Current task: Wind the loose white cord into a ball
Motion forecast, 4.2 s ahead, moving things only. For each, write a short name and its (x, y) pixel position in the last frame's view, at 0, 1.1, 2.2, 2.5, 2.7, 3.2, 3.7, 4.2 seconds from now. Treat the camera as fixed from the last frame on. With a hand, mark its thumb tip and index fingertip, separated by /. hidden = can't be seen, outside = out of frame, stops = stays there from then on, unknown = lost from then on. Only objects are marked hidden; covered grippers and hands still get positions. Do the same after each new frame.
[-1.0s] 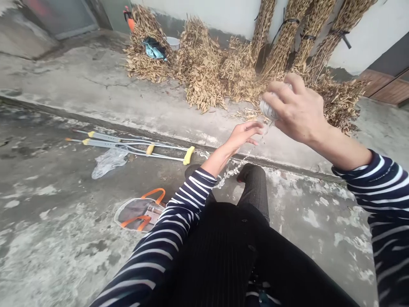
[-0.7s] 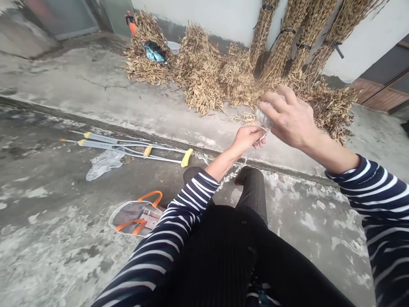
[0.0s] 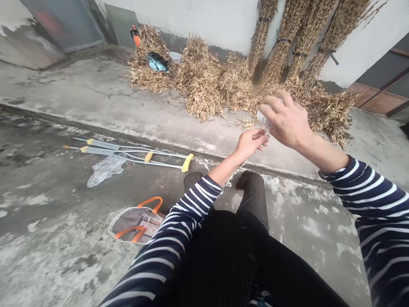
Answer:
ball of white cord: (264, 119) (269, 114) (266, 120) (266, 123) (265, 126) (270, 134) (251, 166) (242, 173)
left hand: (270, 138)/(267, 137) (253, 140)/(254, 143) (241, 141)/(244, 140) (243, 146)/(244, 147) (243, 148)/(244, 151) (245, 171)/(240, 176) (240, 144)/(244, 149) (234, 144)/(241, 145)
right hand: (263, 118)/(257, 109) (268, 119)/(263, 103) (269, 130)/(262, 111) (269, 131)/(263, 111) (270, 136)/(261, 114) unknown

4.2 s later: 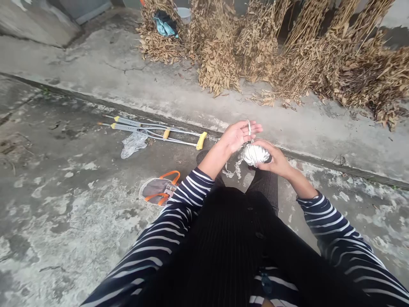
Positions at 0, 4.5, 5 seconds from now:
left hand: (248, 122)/(256, 122) (263, 132)/(261, 123) unknown

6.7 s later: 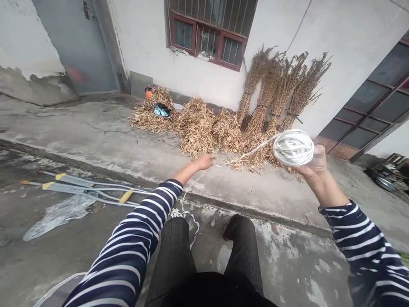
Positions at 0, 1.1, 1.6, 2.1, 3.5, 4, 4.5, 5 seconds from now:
ball of white cord: (293, 148) (281, 180) (271, 195) (262, 208) (252, 217) (251, 231) (252, 231) (248, 235)

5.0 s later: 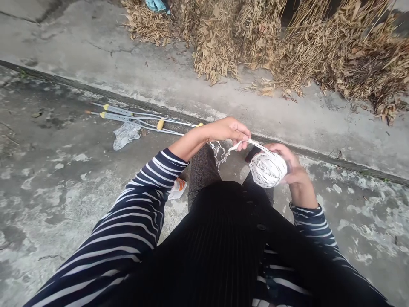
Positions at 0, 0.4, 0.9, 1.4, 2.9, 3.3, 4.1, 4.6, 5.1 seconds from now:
ball of white cord: (268, 169) (267, 169) (275, 165) (277, 163) (269, 170) (269, 167) (300, 150) (367, 129) (310, 139)
left hand: (251, 143)/(246, 147) (246, 146)/(244, 149) (231, 137)/(238, 142) (249, 141)/(259, 132) (247, 146)/(241, 148) (250, 152)/(245, 153) (260, 155)/(260, 156) (229, 140)/(228, 140) (274, 141)/(286, 128)
right hand: (280, 184)/(270, 150) (280, 184)/(268, 155) (292, 177)/(277, 148) (291, 176)/(281, 147) (279, 186)/(271, 154) (276, 185)/(269, 152) (307, 159)/(310, 127) (370, 142)/(372, 116) (322, 148)/(310, 124)

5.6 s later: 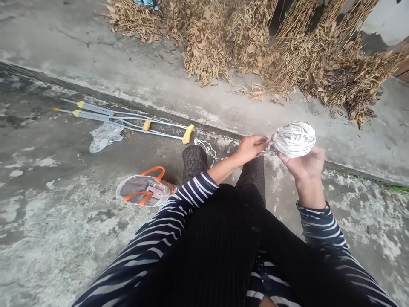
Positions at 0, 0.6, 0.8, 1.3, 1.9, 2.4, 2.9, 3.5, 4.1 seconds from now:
ball of white cord: (294, 140) (283, 161) (275, 165) (290, 151) (282, 125) (273, 109) (288, 87) (331, 62) (322, 44)
left hand: (270, 146)/(271, 144) (250, 139)/(248, 139) (250, 143)/(244, 143) (271, 166)/(264, 167) (266, 148)/(269, 147) (249, 135)/(256, 139) (240, 105)/(248, 106) (262, 90)/(266, 101) (280, 108)/(282, 120)
right hand: (306, 145)/(295, 128) (300, 174)/(283, 132) (289, 182)/(275, 137) (297, 169)/(286, 135) (284, 134)/(284, 115) (270, 116)/(278, 96) (288, 97)/(303, 63) (346, 72)/(375, 24) (303, 75)/(355, 2)

